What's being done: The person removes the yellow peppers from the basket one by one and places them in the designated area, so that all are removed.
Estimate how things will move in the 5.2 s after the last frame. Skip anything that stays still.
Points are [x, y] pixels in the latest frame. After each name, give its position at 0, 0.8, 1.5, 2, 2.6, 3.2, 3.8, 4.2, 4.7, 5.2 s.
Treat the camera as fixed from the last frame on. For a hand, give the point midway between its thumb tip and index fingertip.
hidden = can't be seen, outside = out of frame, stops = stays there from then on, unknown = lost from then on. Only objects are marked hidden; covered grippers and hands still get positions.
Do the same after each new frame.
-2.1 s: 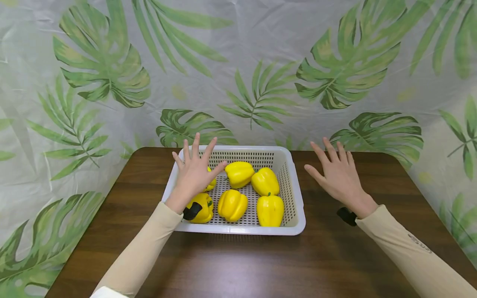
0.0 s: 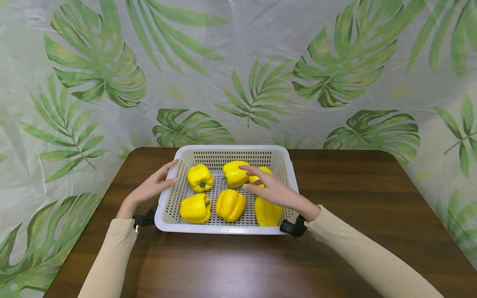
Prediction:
yellow bell pepper: [230, 205] [230, 205] [231, 206] [231, 206] [235, 192] [253, 187] [277, 176] [287, 172] [305, 168] [314, 168]
right hand: [244, 176] [235, 185] [228, 195] [229, 198] [235, 184] [256, 176] [283, 166] [295, 161] [312, 158] [322, 158]

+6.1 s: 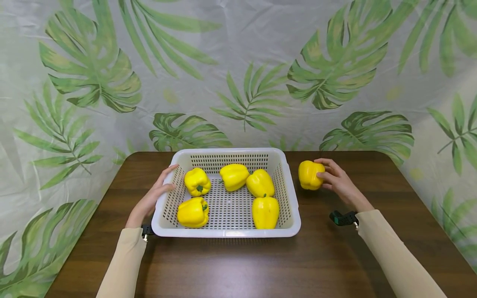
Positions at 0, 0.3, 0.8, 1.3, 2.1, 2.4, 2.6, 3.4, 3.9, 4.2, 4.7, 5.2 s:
right hand: [317, 167] [316, 168] [315, 169] [318, 168] [325, 161] [322, 163] [318, 163] [286, 175] [270, 184] [266, 190] [260, 199] [257, 206]

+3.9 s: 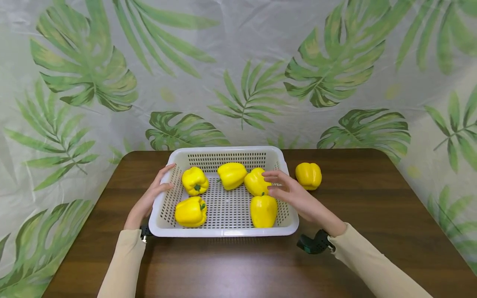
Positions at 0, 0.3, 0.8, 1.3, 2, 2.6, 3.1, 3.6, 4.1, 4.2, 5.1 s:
yellow bell pepper: [264, 211] [264, 211] [260, 212] [256, 212] [251, 212] [250, 212] [249, 212] [249, 207] [249, 202] [249, 201] [233, 207]
right hand: [268, 183] [264, 189] [258, 198] [256, 205] [255, 207] [255, 206] [253, 206] [255, 199] [256, 193] [257, 191] [249, 198]

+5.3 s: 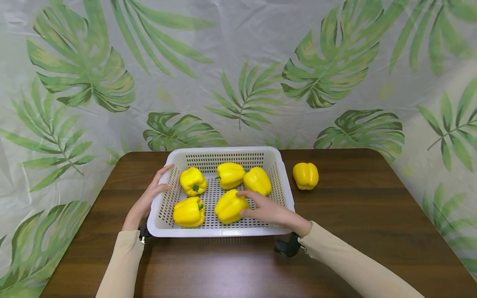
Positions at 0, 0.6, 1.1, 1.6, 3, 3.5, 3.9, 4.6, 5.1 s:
right hand: [242, 202] [235, 204] [235, 206] [241, 197] [253, 192] [243, 198] [239, 201] [233, 202] [230, 202]

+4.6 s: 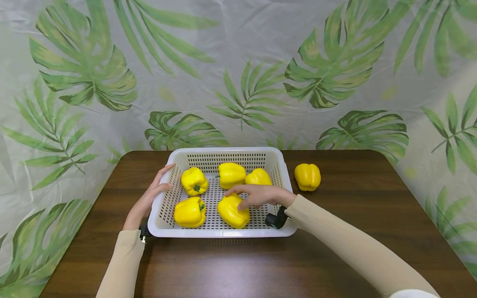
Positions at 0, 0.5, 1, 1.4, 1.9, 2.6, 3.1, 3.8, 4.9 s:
yellow bell pepper: [233, 211] [232, 210] [239, 197] [255, 186] [268, 179] [290, 171] [307, 170] [328, 168] [335, 175]
right hand: [235, 202] [231, 203] [239, 190] [255, 178] [270, 170] [294, 163] [312, 162] [333, 160] [339, 166]

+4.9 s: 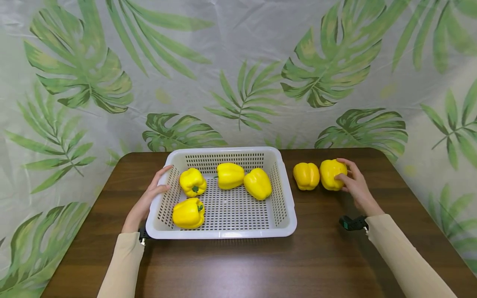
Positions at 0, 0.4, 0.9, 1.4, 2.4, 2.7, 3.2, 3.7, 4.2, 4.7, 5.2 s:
right hand: [338, 165] [336, 167] [339, 165] [345, 161] [301, 158] [287, 159] [266, 164] [260, 165] [255, 173] [254, 179] [250, 182]

